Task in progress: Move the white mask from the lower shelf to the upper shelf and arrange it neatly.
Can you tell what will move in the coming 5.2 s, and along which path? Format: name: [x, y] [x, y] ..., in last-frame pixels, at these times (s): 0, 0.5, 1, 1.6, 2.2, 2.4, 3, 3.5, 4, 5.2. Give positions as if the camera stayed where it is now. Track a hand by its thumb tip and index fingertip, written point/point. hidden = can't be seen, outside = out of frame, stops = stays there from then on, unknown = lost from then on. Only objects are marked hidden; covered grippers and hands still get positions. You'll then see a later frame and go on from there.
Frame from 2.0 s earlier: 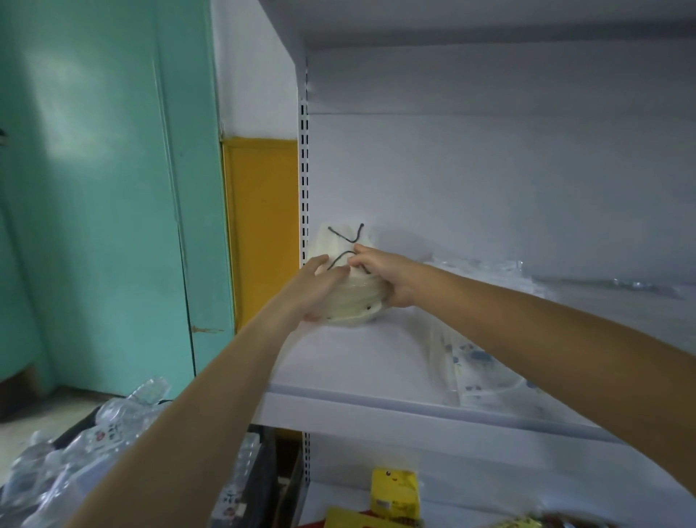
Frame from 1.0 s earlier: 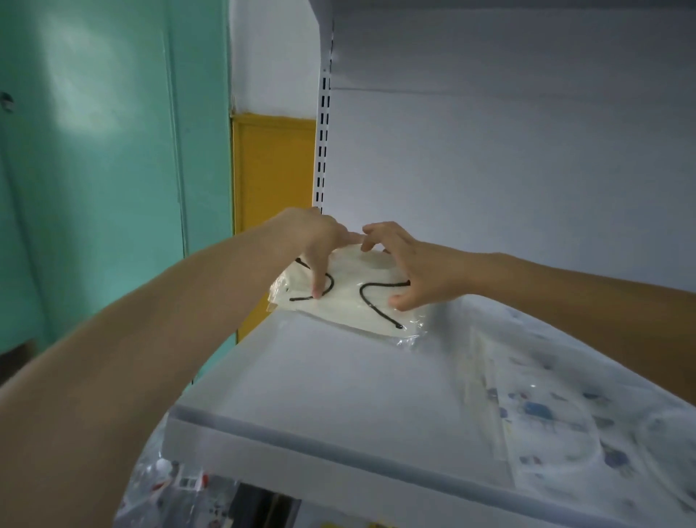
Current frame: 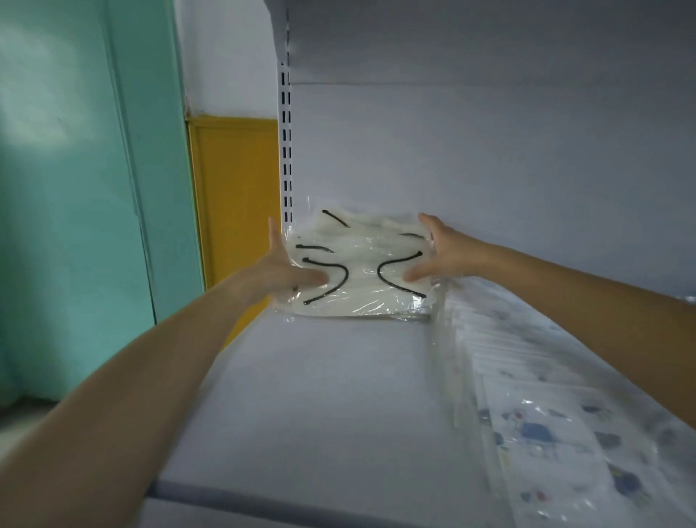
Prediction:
stack of wrapped white masks with black ear loops: [359, 270] [359, 268] [361, 277] [362, 281] [359, 280] [358, 272] [353, 291] [350, 288] [354, 289] [348, 309]
left hand: [328, 278]/[272, 219] [332, 283]/[288, 234] [320, 292]/[277, 228] [327, 256]/[276, 237] [338, 263]/[302, 237] [331, 256]/[292, 229] [320, 244]/[292, 238] [329, 265]/[299, 228] [329, 251]/[279, 227] [354, 302]/[354, 267]
right hand: [401, 278]/[418, 217] [407, 277]/[412, 227] [340, 229]/[357, 222] [342, 270]/[360, 225] [349, 281]/[351, 221] [347, 270]/[347, 214] [330, 276]/[349, 234] [329, 266]/[353, 222] [334, 269]/[361, 230] [367, 278]/[385, 253]

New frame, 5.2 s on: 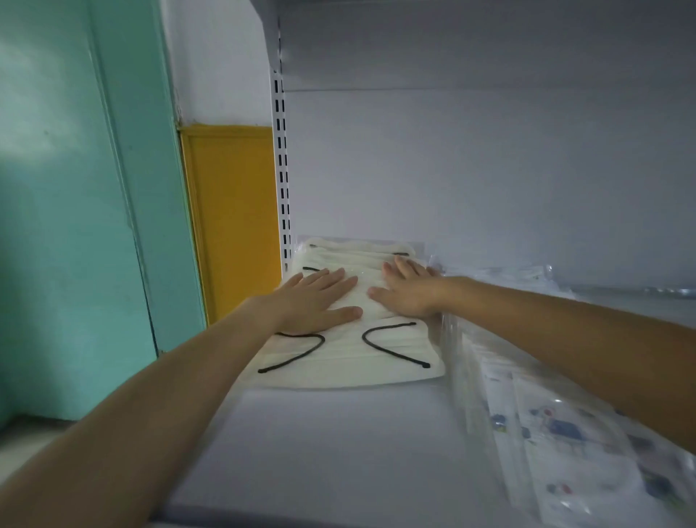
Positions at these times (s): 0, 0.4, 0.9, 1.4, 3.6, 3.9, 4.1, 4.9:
stack of wrapped white masks with black ear loops: [350, 316] [344, 319] [339, 326] [345, 336] [339, 344] [353, 343] [351, 346] [351, 329]
left hand: [357, 309]/[354, 273] [354, 312]/[350, 289] [356, 344]/[350, 312] [380, 337]/[378, 298] [420, 404]/[401, 343] [442, 403]/[410, 333] [446, 417]/[423, 353] [446, 379]/[394, 366]
right hand: [368, 284]/[384, 258] [361, 298]/[376, 286] [377, 306]/[386, 305] [367, 271]/[376, 246] [468, 291]/[448, 290] [517, 360]/[495, 332] [517, 405]/[480, 339] [575, 326]/[510, 272]

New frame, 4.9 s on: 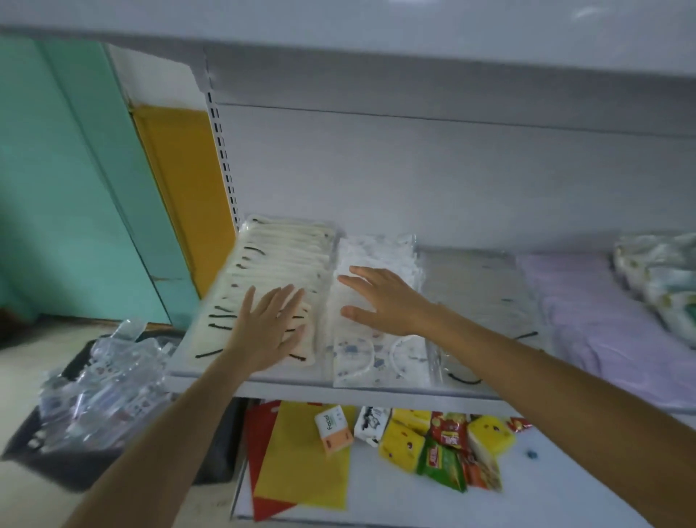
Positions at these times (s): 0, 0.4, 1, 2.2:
left hand: [301, 323]/[289, 311] [325, 293]/[298, 304] [297, 378]/[284, 347] [354, 380]/[341, 343]
right hand: [343, 309]/[339, 273] [463, 314]/[457, 269] [444, 423]/[432, 355] [370, 414]/[371, 370]

